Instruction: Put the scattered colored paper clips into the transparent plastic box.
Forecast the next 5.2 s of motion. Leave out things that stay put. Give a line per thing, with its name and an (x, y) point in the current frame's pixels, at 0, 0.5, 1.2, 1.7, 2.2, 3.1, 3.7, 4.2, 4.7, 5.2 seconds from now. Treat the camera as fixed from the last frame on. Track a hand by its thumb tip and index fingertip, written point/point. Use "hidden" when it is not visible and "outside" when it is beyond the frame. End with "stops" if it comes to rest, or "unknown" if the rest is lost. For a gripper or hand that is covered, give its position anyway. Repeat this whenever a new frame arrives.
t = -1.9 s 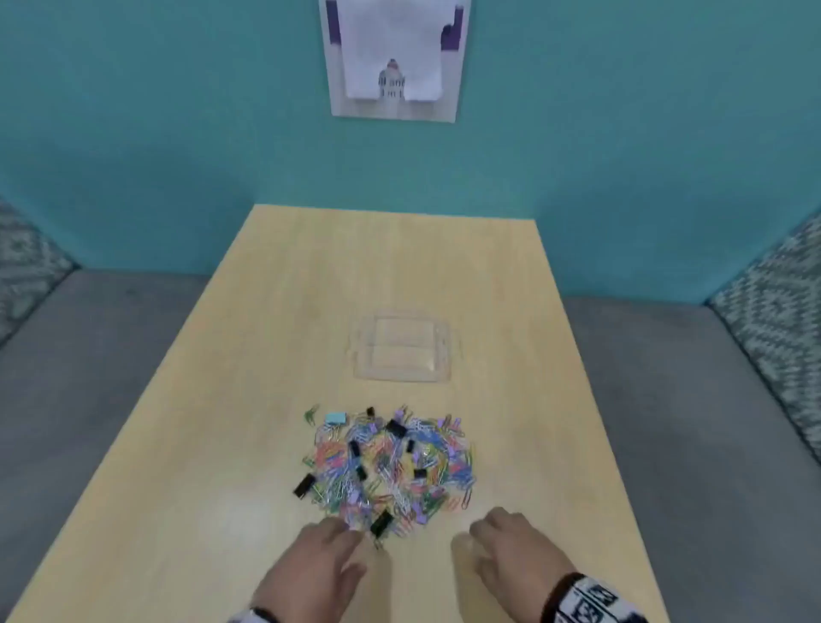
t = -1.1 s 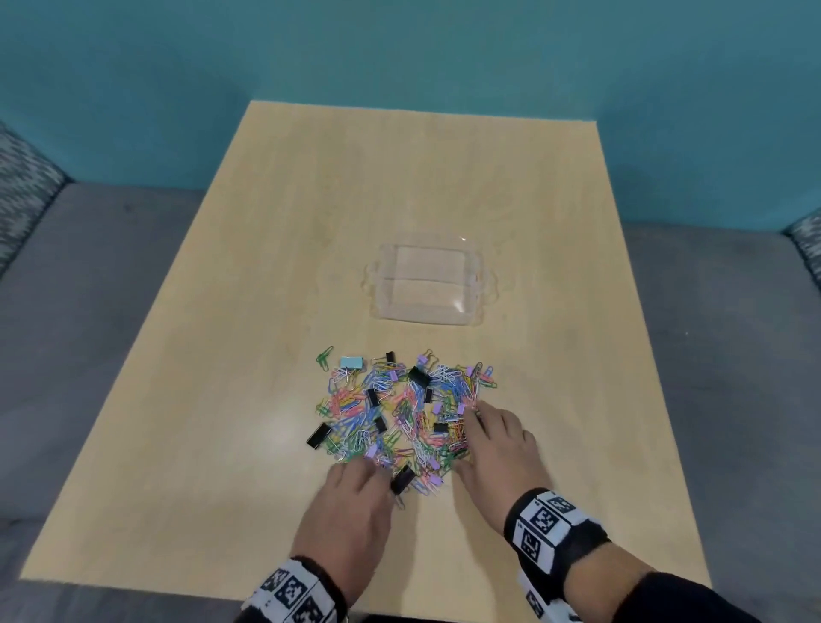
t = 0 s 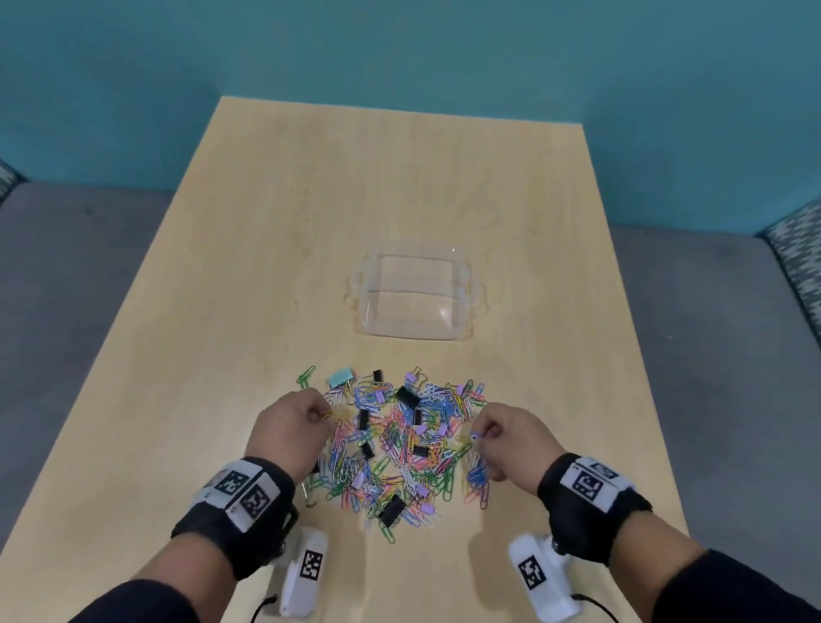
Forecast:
bunch of colored paper clips: (327, 414) (382, 290) (396, 313) (396, 313) (396, 313) hidden hidden hidden hidden hidden
bunch of colored paper clips: (475, 437) (436, 297) (425, 312) (425, 312) (425, 312) hidden hidden hidden hidden hidden
left hand: (329, 421)/(330, 421) (381, 295)/(384, 292) (348, 493)/(354, 487) (355, 465)/(347, 429) (340, 438)/(346, 429) (391, 298)/(394, 290) (350, 444)/(355, 435) (331, 509)/(339, 491) (354, 478)/(356, 442) (333, 444)/(325, 442)
right hand: (484, 444)/(478, 443) (441, 306)/(437, 301) (475, 503)/(465, 454) (448, 476)/(449, 443) (482, 458)/(467, 453) (443, 311)/(440, 301) (482, 445)/(440, 398) (490, 486)/(460, 450) (455, 489)/(450, 442) (493, 493)/(465, 476)

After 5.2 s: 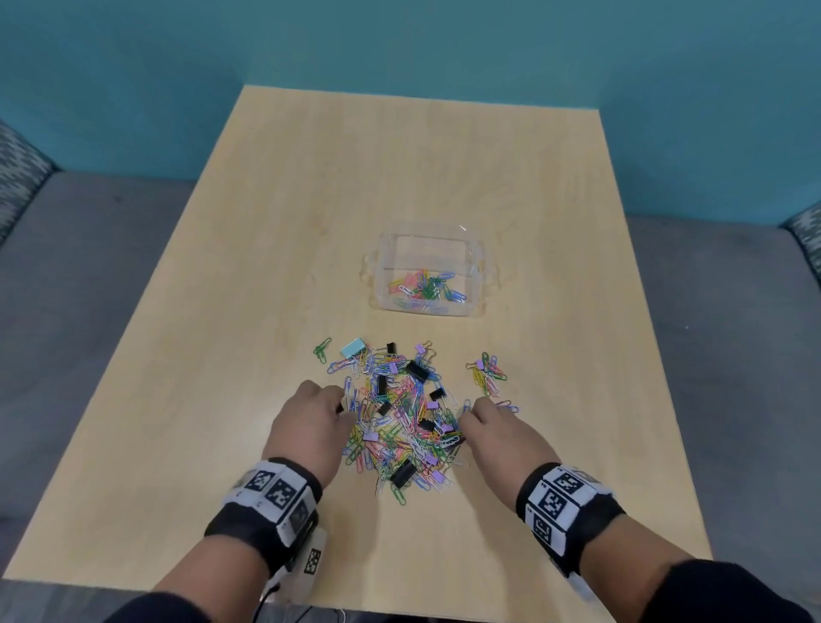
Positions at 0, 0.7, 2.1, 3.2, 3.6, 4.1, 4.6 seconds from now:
bunch of colored paper clips: hidden (478, 411) (449, 270) hidden hidden hidden hidden
left hand: (348, 408)/(340, 407) (363, 398)/(362, 388) (416, 273)/(417, 265) (275, 382)/(278, 391) (324, 482)/(323, 474) (358, 463)/(359, 442) (325, 476)/(335, 466)
right hand: (502, 461)/(475, 444) (480, 414)/(474, 417) (457, 273)/(453, 265) (490, 474)/(483, 422) (478, 475)/(477, 423) (505, 474)/(479, 448) (495, 434)/(490, 437)

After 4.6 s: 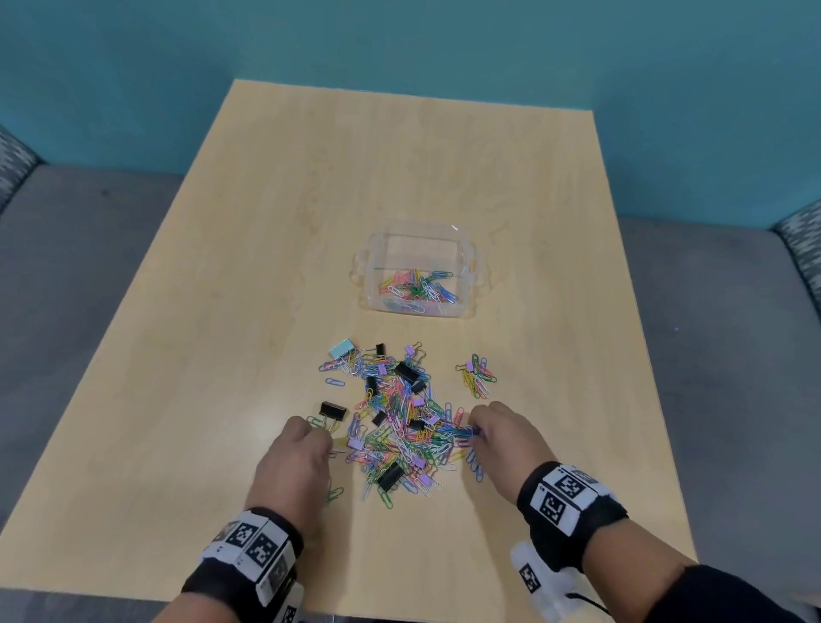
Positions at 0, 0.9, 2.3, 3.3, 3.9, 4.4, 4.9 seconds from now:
bunch of colored paper clips: (471, 432) (436, 273) hidden hidden hidden hidden hidden
bunch of colored paper clips: hidden hidden hidden (451, 429) (465, 419) (464, 353) hidden
left hand: (311, 479)/(320, 470) (402, 282)/(407, 268) (363, 440)/(363, 399) (354, 460)/(386, 429) (346, 473)/(357, 453) (379, 369)/(372, 370) (403, 275)/(400, 263)
right hand: (484, 436)/(478, 440) (445, 284)/(439, 276) (448, 429)/(447, 418) (451, 439)/(446, 419) (471, 420)/(464, 425) (468, 368)/(473, 361) (451, 274)/(442, 261)

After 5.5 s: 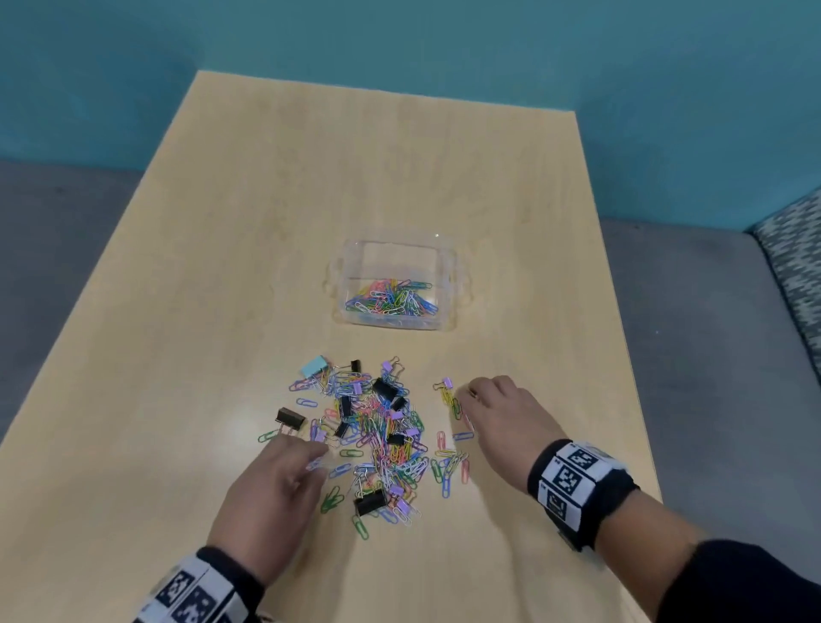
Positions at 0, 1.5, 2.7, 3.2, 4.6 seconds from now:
left hand: (323, 472)/(333, 459) (278, 499)/(289, 446) (339, 498)/(350, 452) (317, 476)/(337, 463) (307, 441)/(314, 427)
right hand: (500, 437)/(468, 407) (470, 492)/(440, 447) (444, 484)/(428, 466) (454, 454)/(445, 457) (462, 454)/(448, 407)

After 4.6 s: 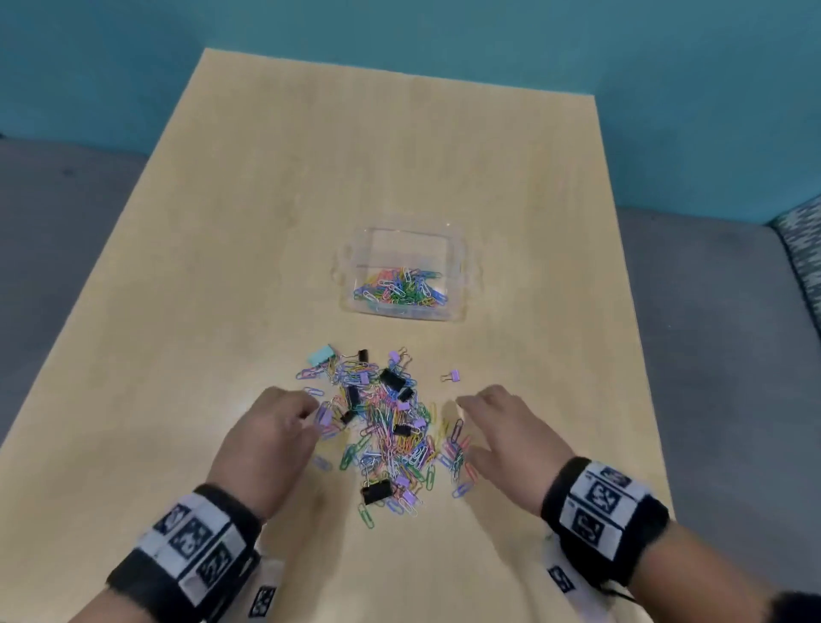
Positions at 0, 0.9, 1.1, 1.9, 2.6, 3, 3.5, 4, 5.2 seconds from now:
bunch of colored paper clips: hidden hidden hidden hidden (443, 344) (424, 269) hidden hidden hidden
bunch of colored paper clips: hidden hidden hidden hidden (361, 346) (387, 277) hidden hidden hidden
left hand: (314, 430)/(321, 416) (338, 479)/(363, 439) (337, 477)/(376, 440) (330, 466)/(347, 460) (344, 363)/(355, 359) (377, 282)/(385, 279) (295, 503)/(311, 469) (330, 472)/(386, 429) (344, 425)/(355, 423)
right hand: (469, 447)/(456, 399) (443, 441)/(434, 432) (433, 461)/(425, 444) (457, 449)/(443, 449) (452, 356)/(450, 355) (425, 267)/(426, 269) (478, 503)/(454, 450) (457, 477)/(405, 438) (454, 430)/(444, 434)

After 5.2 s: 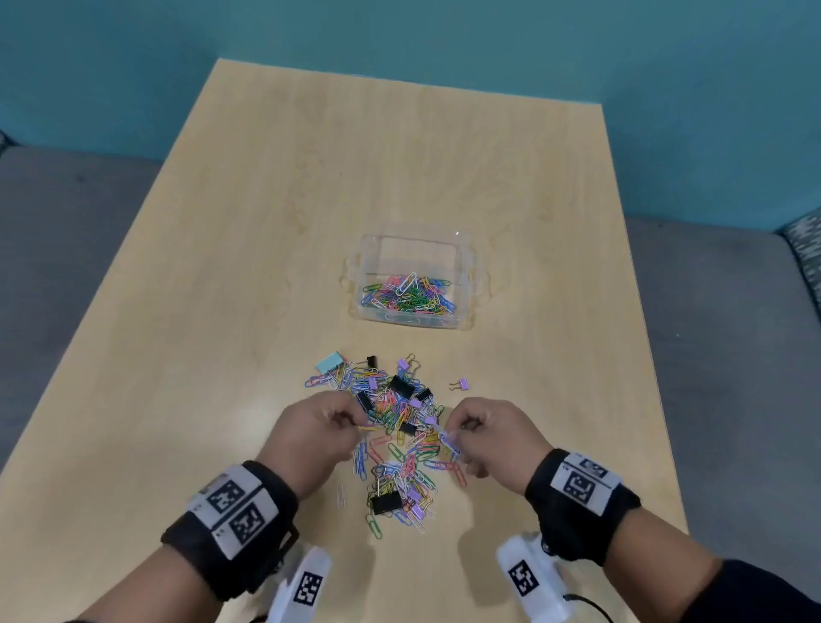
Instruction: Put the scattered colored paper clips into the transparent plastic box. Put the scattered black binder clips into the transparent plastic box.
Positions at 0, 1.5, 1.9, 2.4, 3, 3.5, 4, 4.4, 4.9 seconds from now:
pile of colored paper clips: (398, 437) (381, 436) (368, 435) (354, 435) (347, 431) (353, 443) (396, 447) (398, 443) (390, 437)
left hand: (353, 434)/(364, 432) (330, 466)/(343, 431) (322, 454)/(328, 443) (309, 456)/(315, 439) (284, 432)/(296, 410) (276, 444)/(299, 430) (326, 523)/(357, 472) (330, 481)/(383, 432) (350, 461)/(368, 414)
right hand: (463, 440)/(453, 445) (434, 497)/(416, 453) (419, 472)/(398, 432) (383, 451)/(363, 408) (384, 447)/(366, 418) (396, 463)/(372, 414) (477, 502)/(445, 480) (454, 528)/(416, 469) (439, 509)/(414, 460)

